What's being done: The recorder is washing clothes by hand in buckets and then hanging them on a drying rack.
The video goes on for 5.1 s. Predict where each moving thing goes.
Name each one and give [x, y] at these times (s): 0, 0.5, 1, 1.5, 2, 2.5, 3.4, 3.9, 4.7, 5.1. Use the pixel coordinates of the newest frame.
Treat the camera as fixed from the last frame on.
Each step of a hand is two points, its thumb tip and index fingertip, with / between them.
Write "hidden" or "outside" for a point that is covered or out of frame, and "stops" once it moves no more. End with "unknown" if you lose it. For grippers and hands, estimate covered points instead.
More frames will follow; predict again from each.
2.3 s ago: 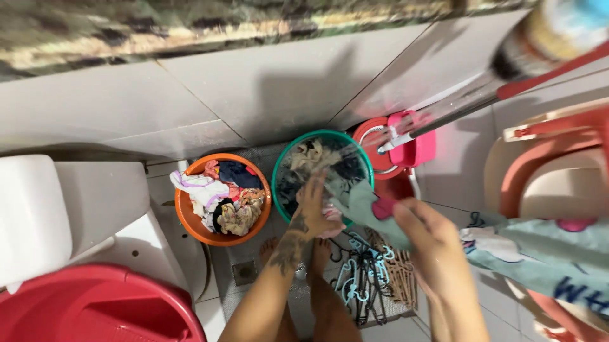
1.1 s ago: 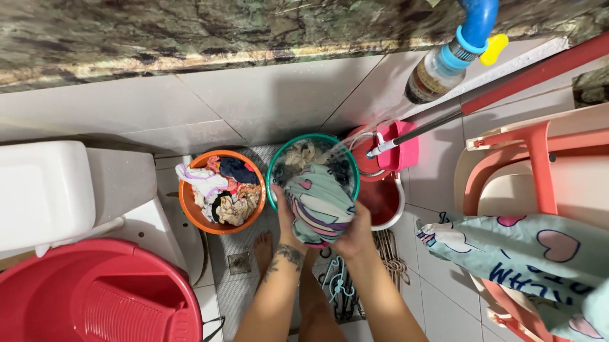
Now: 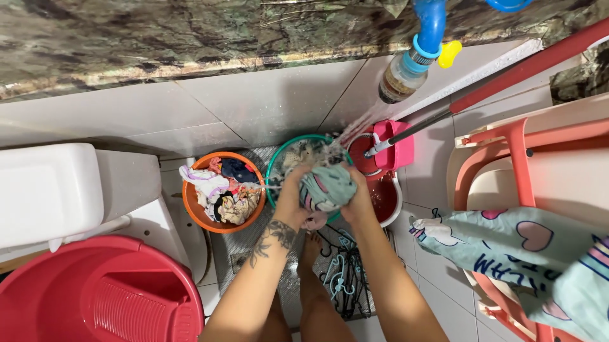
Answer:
mint unicorn-print cloth: [327, 188] [318, 199] [332, 201] [349, 202] [369, 204] [470, 234] [519, 270] [492, 256] outside [557, 162]
left hand: [303, 170]/[315, 170] [350, 163]/[359, 169] [349, 217]/[344, 222] [334, 189]/[333, 199] [412, 337]/[430, 283] unknown
right hand: [354, 167]/[344, 165] [329, 231]/[340, 225] [289, 247]/[289, 243] [298, 242]/[293, 231] outside/[558, 338] unknown

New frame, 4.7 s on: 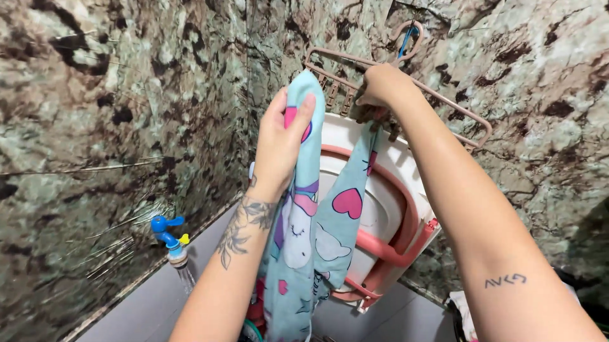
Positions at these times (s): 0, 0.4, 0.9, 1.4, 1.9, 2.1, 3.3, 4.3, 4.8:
mint unicorn-print cloth: [297, 209] [300, 200] [325, 188] [322, 202] [314, 201] [339, 230] stops
pink heart-print cloth: outside outside outside outside outside outside outside [211, 341] outside
dusty pink clip hanger: [395, 90] [381, 83] [364, 77] [364, 75] [421, 101] hidden hidden hidden hidden
left hand: [311, 99]/[315, 90] [324, 126]/[322, 123] [344, 122]/[343, 117] [342, 107]/[347, 104] [330, 135]/[336, 137] [278, 221]/[286, 220] outside [237, 335]/[229, 327] outside
right hand: [364, 104]/[374, 91] [359, 102]/[369, 103] [353, 97]/[367, 95] [351, 101]/[360, 96] [344, 93]/[350, 86] [269, 212]/[271, 212] outside [218, 321]/[206, 333] [203, 333]/outside

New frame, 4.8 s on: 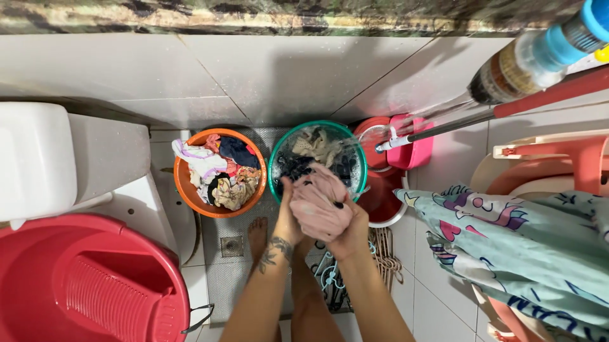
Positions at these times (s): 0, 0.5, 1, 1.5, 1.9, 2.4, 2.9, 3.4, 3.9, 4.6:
pink heart-print cloth: [320, 202] [330, 193] [325, 199] [326, 195] [336, 205] [337, 211] [349, 241] [354, 247] [357, 252] hidden
left hand: [281, 181]/[314, 178] [324, 186]/[315, 171] [306, 166]/[313, 164] [260, 181]/[310, 153] [345, 204]/[343, 182] [320, 178]/[328, 179] [338, 187]/[352, 202] [363, 215]/[352, 215] [365, 195]/[367, 214] unknown
right hand: [346, 194]/[324, 186] [373, 194]/[346, 188] [353, 189]/[334, 183] [359, 187]/[339, 177] [372, 188]/[334, 192] [353, 190]/[350, 188] [340, 281]/[355, 288] [290, 238]/[289, 235] [360, 295]/[368, 278] outside

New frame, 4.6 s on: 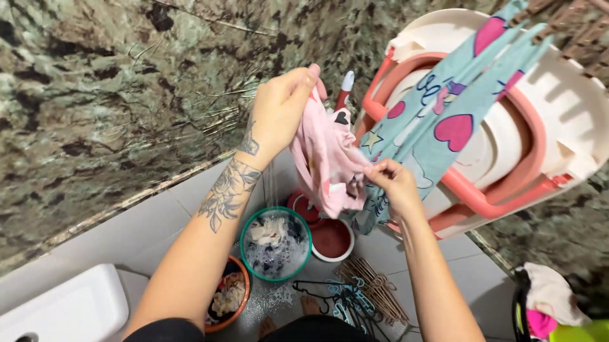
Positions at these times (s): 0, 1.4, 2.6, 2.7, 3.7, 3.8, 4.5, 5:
pink heart-print cloth: [328, 152] [364, 179] [433, 156] [430, 158] [427, 161] [432, 159] [468, 176] [461, 155]
dusty pink clip hanger: [566, 19] [566, 19] [566, 19] [566, 19] [566, 19] [566, 19] outside outside
left hand: [315, 73]/[320, 93] [358, 79]/[371, 100] [333, 84]/[340, 77] [335, 86]/[338, 76] [410, 136]/[409, 119] [404, 124]/[407, 102] [568, 100]/[567, 92] [530, 74]/[529, 75]
right hand: [370, 170]/[372, 172] [390, 172]/[404, 159] outside outside [552, 75]/[539, 84] [547, 83]/[529, 92] [574, 40]/[600, 19] [577, 32]/[573, 29]

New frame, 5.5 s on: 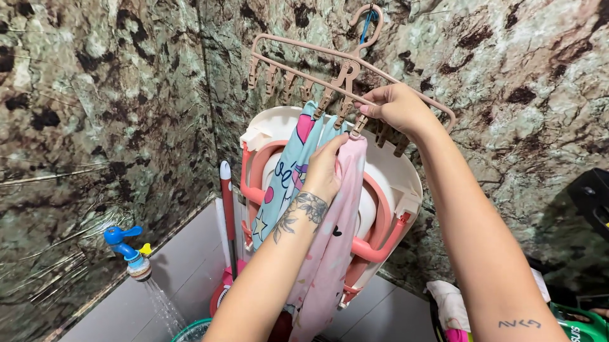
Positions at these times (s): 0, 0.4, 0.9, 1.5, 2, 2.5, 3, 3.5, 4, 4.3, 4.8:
pink heart-print cloth: [333, 228] [335, 227] [333, 237] [368, 258] stops
cream leaf-print cloth: outside outside outside outside [201, 339] outside [195, 331] outside outside outside outside
dusty pink clip hanger: [346, 84] [341, 85] [416, 122] stops
left hand: [344, 136]/[349, 135] [349, 122]/[350, 118] [328, 181]/[334, 177] outside outside outside outside outside outside outside outside
right hand: [362, 110]/[359, 106] [360, 115]/[356, 111] [353, 141]/[350, 123] outside outside/[214, 341] [207, 336]/outside [222, 302]/[223, 303] [197, 341]/outside outside [193, 336]/outside [191, 322]/[179, 336]

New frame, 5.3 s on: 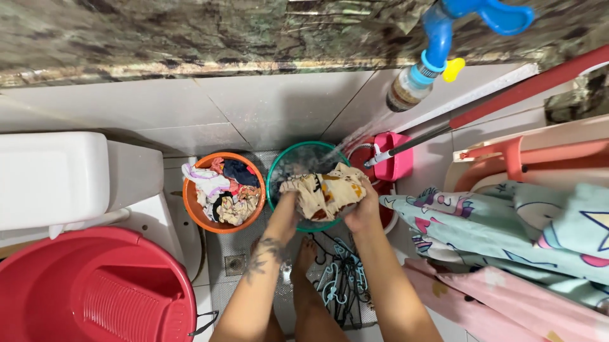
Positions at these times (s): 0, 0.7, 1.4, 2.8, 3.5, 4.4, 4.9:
cream leaf-print cloth: [325, 193] [355, 220] hidden outside outside hidden hidden
left hand: [297, 188]/[309, 184] [319, 175]/[328, 187] [357, 206]/[338, 213] unknown
right hand: [358, 178]/[345, 171] [372, 194]/[378, 185] [282, 251]/[281, 243] [608, 335]/[594, 305] outside outside unknown

